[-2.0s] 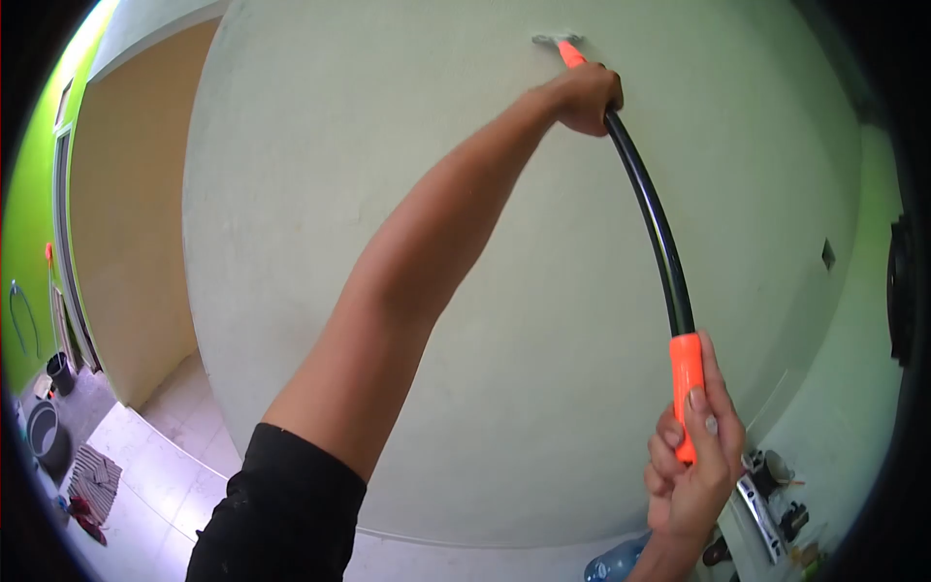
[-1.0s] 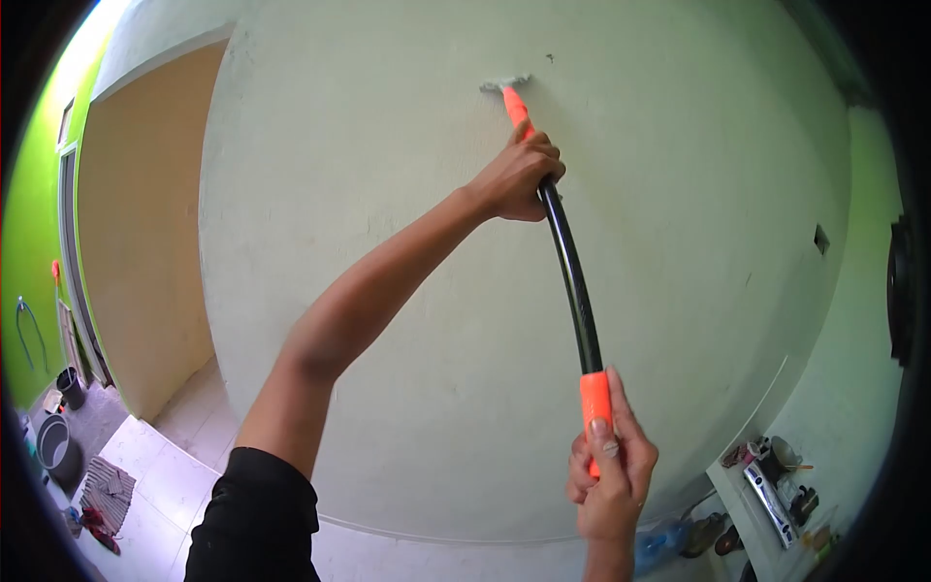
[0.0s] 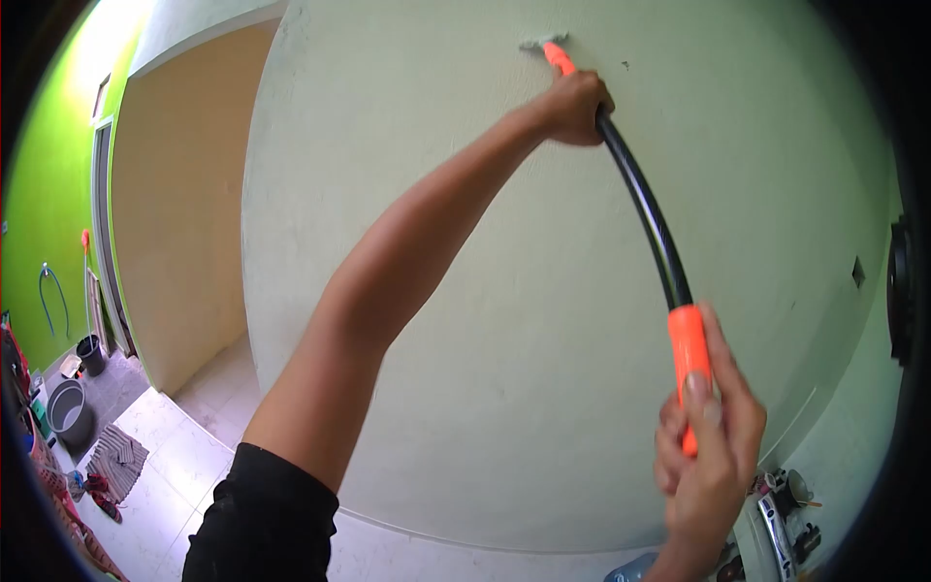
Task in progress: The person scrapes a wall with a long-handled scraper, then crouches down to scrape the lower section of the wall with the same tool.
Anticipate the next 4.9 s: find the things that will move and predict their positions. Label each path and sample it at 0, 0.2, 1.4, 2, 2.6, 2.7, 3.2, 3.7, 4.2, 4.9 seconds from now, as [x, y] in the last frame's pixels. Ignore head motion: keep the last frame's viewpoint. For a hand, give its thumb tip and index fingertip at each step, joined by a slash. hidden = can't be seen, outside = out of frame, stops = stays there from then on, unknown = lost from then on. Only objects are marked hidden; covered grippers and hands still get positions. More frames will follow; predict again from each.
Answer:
long-handled orange and black scraper: [637, 186] [629, 160] [586, 200] [502, 295] [467, 305] [447, 321] [582, 353] [651, 400] [638, 399] [614, 420]
left hand: [590, 130]/[587, 124] [584, 112]/[579, 103] [559, 140]/[553, 136] [495, 239]/[492, 237] [461, 246]/[461, 251] [446, 263]/[445, 269] [579, 270]/[560, 276] [626, 337]/[628, 337] [636, 348]/[631, 346] [622, 375]/[615, 372]
right hand: [697, 379]/[695, 323] [686, 334]/[686, 284] [622, 405]/[632, 349] [507, 492]/[528, 447] [476, 480]/[494, 435] [447, 494]/[465, 452] outside/[586, 552] outside/[661, 544] [609, 568]/[633, 533] [586, 554]/[599, 530]

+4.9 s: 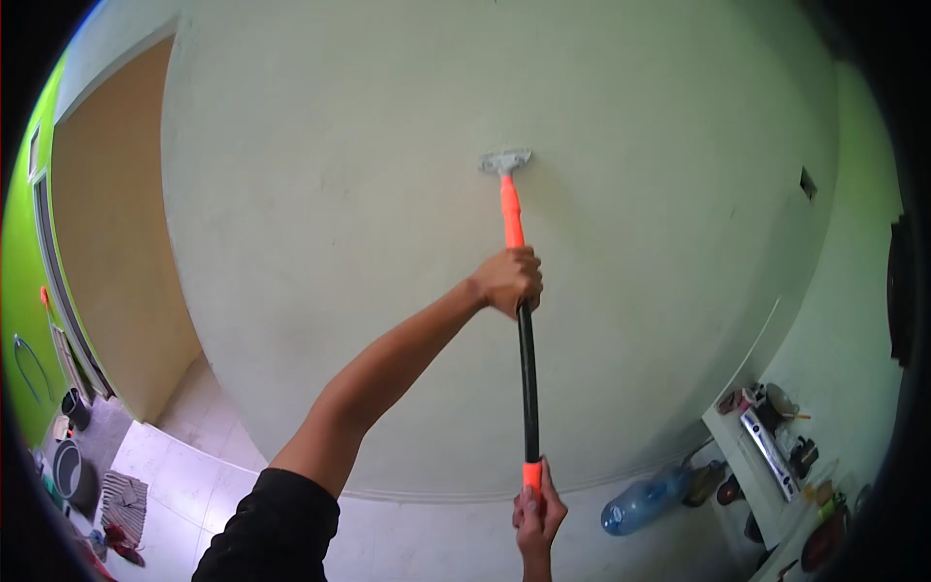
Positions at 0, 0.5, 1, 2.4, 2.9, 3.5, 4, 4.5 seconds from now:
long-handled orange and black scraper: [527, 343] [552, 312] [554, 318] [553, 292] [570, 298] [642, 327] [664, 321] [665, 314]
left hand: [529, 297]/[518, 294] [548, 255]/[537, 257] [553, 266]/[541, 268] [550, 248]/[546, 246] [565, 247]/[557, 244] [621, 272]/[615, 268] [644, 273]/[637, 265] [657, 279]/[646, 267]
right hand: [528, 489]/[541, 462] [559, 481]/[576, 446] [563, 480]/[577, 446] [556, 437]/[567, 409] [580, 459]/[591, 426] [654, 464]/[658, 432] [676, 447]/[678, 419] [686, 443]/[679, 418]

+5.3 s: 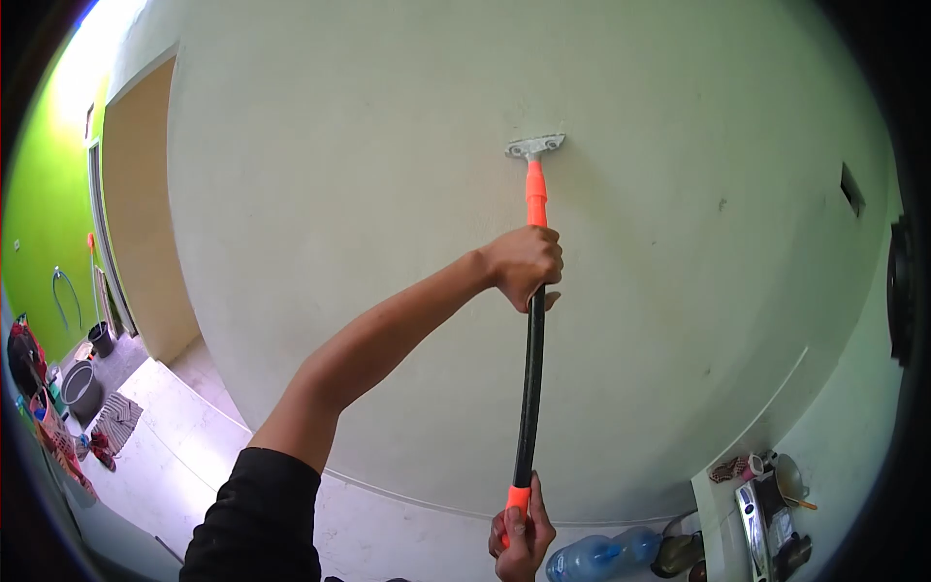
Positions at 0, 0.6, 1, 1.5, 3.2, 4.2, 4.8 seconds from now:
long-handled orange and black scraper: [534, 343] [550, 331] [561, 346] [572, 332] [583, 329] [779, 28] hidden
left hand: [547, 296]/[528, 280] [563, 276]/[544, 260] [576, 284]/[556, 267] [581, 268]/[561, 252] [368, 581]/[378, 571] [395, 501]/[405, 494] [577, 165]/[575, 88]
right hand: [514, 506]/[534, 473] [526, 497]/[545, 461] [538, 506]/[557, 470] [551, 497]/[568, 462] [538, 504]/[586, 460] [832, 125]/[818, 116] unknown

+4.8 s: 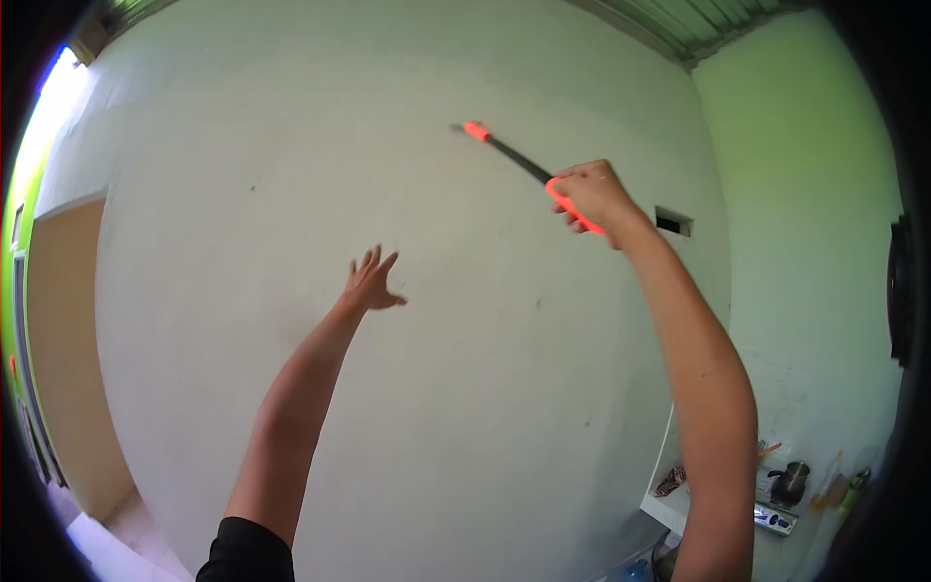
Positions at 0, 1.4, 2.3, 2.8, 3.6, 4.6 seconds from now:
long-handled orange and black scraper: [518, 157] [500, 119] [518, 146] [504, 111] [499, 131] [472, 428]
left hand: [402, 308]/[393, 253] [390, 347]/[392, 291] [390, 346]/[391, 292] [386, 347]/[390, 293] [385, 344]/[390, 293] [447, 451]/[445, 439]
right hand: [561, 188]/[558, 191] [530, 122]/[541, 125] [557, 167]/[562, 179] [542, 109]/[549, 118] [531, 148]/[541, 153] [500, 535]/[512, 513]

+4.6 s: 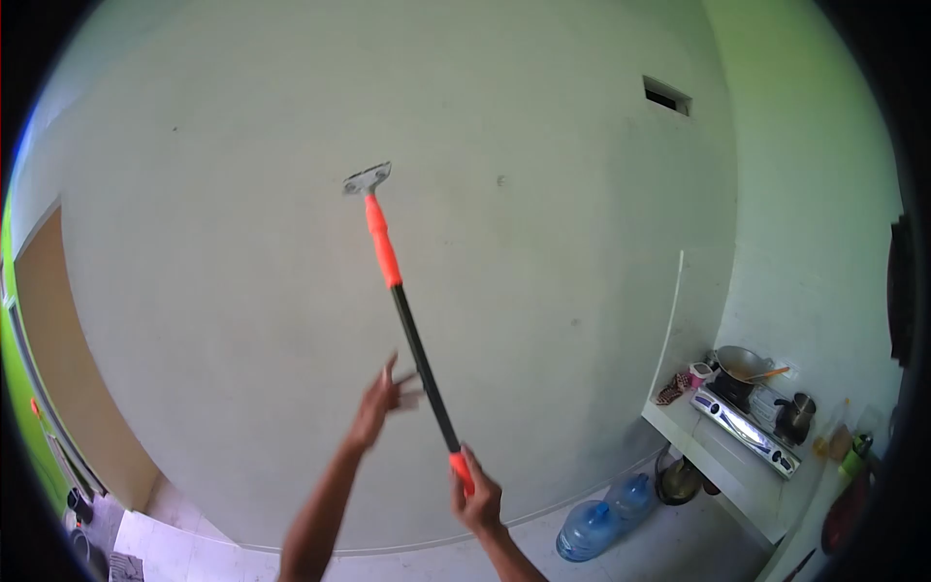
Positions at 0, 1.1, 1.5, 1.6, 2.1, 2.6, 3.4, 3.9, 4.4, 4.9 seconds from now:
long-handled orange and black scraper: [415, 342] [394, 510] [414, 502] [416, 500] [411, 502] [457, 501] [458, 565] [422, 540] [368, 489] [341, 472]
left hand: [386, 372]/[393, 355] [445, 533]/[432, 511] [452, 529]/[447, 503] [453, 528]/[448, 501] [450, 530]/[450, 502] [461, 534]/[463, 509] [462, 561]/[477, 555] [356, 519]/[366, 508] [316, 477]/[329, 468] [320, 470]/[329, 464]
right hand: [454, 471]/[467, 445] outside outside outside outside/[484, 575] outside outside/[558, 578] [534, 573]/[512, 557] [466, 523]/[465, 505] [354, 497]/[372, 484]

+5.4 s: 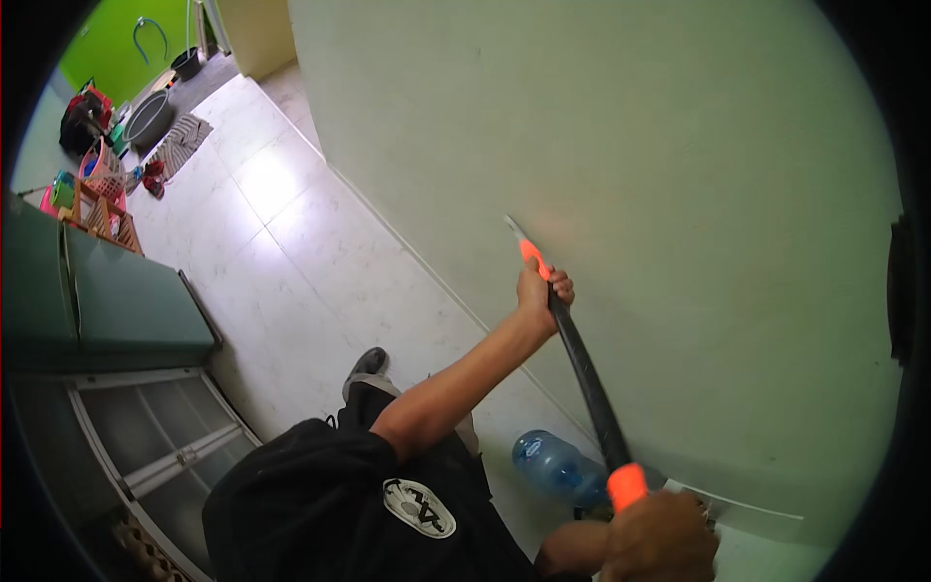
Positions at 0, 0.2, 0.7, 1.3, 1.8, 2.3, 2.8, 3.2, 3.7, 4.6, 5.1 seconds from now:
long-handled orange and black scraper: [580, 361] [566, 359] [549, 368] [547, 362] [539, 400] [550, 426] [585, 408] [580, 343] [545, 338] [555, 363] [557, 348]
left hand: [535, 256]/[551, 271] [537, 256]/[552, 272] [540, 254]/[552, 274] [535, 271]/[546, 286] [543, 283]/[553, 303] [552, 266]/[563, 291] [557, 255]/[574, 274] [545, 251]/[553, 264] [535, 258]/[542, 269] [541, 272]/[547, 288] [541, 285]/[544, 298]

